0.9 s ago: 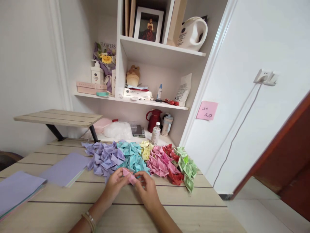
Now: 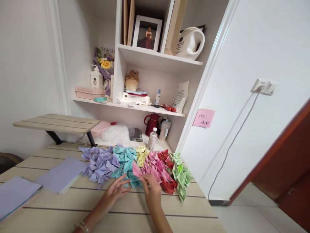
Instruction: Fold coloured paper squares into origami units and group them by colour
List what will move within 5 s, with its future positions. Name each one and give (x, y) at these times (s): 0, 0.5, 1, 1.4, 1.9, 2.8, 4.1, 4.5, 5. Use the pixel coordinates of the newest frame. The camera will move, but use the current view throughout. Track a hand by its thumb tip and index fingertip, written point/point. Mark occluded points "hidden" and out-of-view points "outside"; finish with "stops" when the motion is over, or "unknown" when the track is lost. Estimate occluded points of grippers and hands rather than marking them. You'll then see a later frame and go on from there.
pink origami unit: (137, 171) (167, 176) hidden hidden hidden hidden hidden hidden hidden
purple origami paper: (15, 195) (15, 195) outside (49, 182) (114, 198) (129, 171) (123, 172) (126, 171) (127, 171)
left hand: (123, 186)/(127, 177) (113, 195)/(117, 191) (5, 213)/(13, 216) (30, 209)/(43, 201) (98, 208)/(103, 190) (118, 178)/(119, 176) (125, 184)/(123, 184) (126, 182)/(125, 182) (126, 180)/(127, 181)
right hand: (144, 180)/(141, 178) (167, 175)/(167, 167) (122, 209)/(113, 204) (123, 205)/(123, 185) (132, 194)/(127, 189) (134, 183)/(135, 182) (133, 183)/(135, 182) (131, 184)/(136, 171) (132, 182)/(133, 182)

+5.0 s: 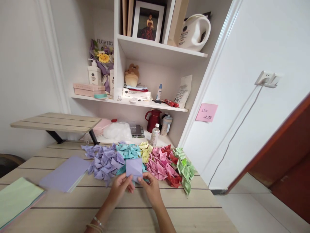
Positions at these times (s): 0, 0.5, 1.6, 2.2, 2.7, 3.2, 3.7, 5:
purple origami paper: (134, 168) (136, 170) (136, 178) (137, 177) (137, 188) (137, 193) (134, 181) (135, 180)
left hand: (134, 177)/(134, 179) (135, 183)/(135, 172) (132, 176)/(132, 182) (133, 177)/(133, 184) (135, 179)/(136, 183) (135, 180)/(136, 187) (131, 177)/(130, 176) (134, 183)/(134, 181)
right hand: (140, 179)/(140, 178) (141, 182)/(139, 181) (142, 179)/(139, 180) (141, 180)/(142, 173) (143, 186)/(138, 182) (144, 191)/(135, 183) (139, 183)/(138, 184) (140, 181)/(139, 180)

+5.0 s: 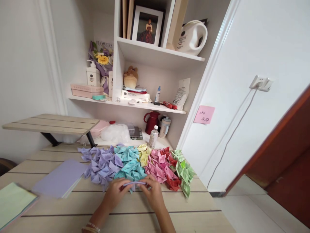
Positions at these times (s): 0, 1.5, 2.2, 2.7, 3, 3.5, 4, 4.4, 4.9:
left hand: (133, 187)/(133, 185) (131, 182)/(133, 177) (131, 182)/(130, 185) (130, 181)/(131, 177) (135, 185)/(137, 179) (129, 178)/(133, 175) (131, 182)/(133, 178) (133, 182)/(131, 175) (130, 181)/(127, 180)
right hand: (139, 185)/(138, 183) (138, 184)/(137, 178) (140, 182)/(139, 183) (137, 185)/(140, 173) (139, 184)/(140, 175) (140, 186)/(138, 178) (138, 184)/(133, 182) (141, 181)/(139, 182) (134, 190)/(136, 189)

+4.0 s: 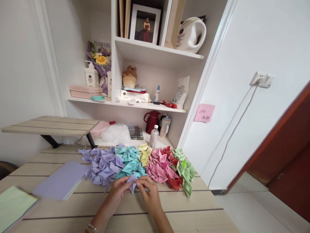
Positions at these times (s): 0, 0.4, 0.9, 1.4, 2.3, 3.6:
purple origami paper: (132, 182) (133, 181) (133, 183) (136, 178) (138, 187) (136, 191)
left hand: (132, 183)/(134, 179) (134, 182)/(132, 175) (131, 181)/(128, 180) (133, 184)/(134, 182) (138, 187)/(138, 186) (136, 187)/(137, 189)
right hand: (139, 184)/(134, 183) (142, 181)/(140, 182) (135, 190)/(137, 189) (138, 184)/(139, 185) (140, 182)/(140, 177) (137, 185)/(137, 186)

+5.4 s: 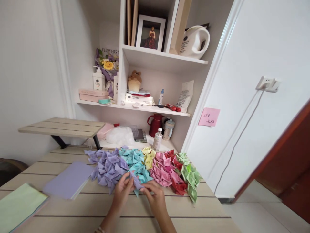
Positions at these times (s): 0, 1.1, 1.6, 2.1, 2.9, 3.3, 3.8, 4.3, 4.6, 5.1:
light green origami paper: (19, 205) outside (14, 214) (120, 168) (138, 174) (135, 179) (140, 173) (144, 184) (143, 176) (143, 183)
left hand: (134, 179)/(134, 173) (134, 182)/(138, 189) (136, 182)/(139, 188) unknown
right hand: (143, 189)/(140, 188) outside (33, 215)/(37, 219) (130, 175)/(132, 173) (142, 188)/(142, 178) (144, 189)/(143, 186) (147, 183)/(149, 180) (147, 191)/(146, 174) (149, 184)/(148, 184) (144, 187)/(146, 178)

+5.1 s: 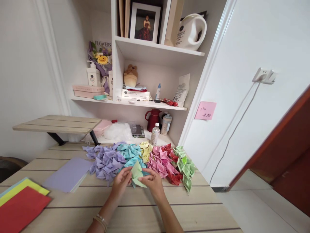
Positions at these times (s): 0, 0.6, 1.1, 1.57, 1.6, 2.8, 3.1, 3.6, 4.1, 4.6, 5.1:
light green origami paper: (138, 175) (138, 182) (139, 187) (132, 190) (134, 187) (136, 180) (135, 177) (137, 176) (135, 177) (133, 171) (134, 173)
left hand: (133, 173)/(132, 170) (133, 174)/(135, 173) (136, 177)/(136, 179) (132, 176)/(132, 179) (132, 176)/(133, 178) (134, 176)/(135, 172) (133, 176)/(134, 171) (136, 178)/(136, 176) (132, 176)/(131, 179) (134, 175)/(134, 177) (134, 175)/(136, 170)
right hand: (140, 179)/(142, 171) (140, 182)/(139, 170) (142, 183)/(136, 177) (139, 187)/(139, 184) (140, 184)/(140, 182) (142, 179)/(140, 175) (143, 177)/(141, 175) (144, 175)/(143, 176) (141, 181)/(138, 179) (141, 182)/(135, 174) (138, 181)/(137, 172)

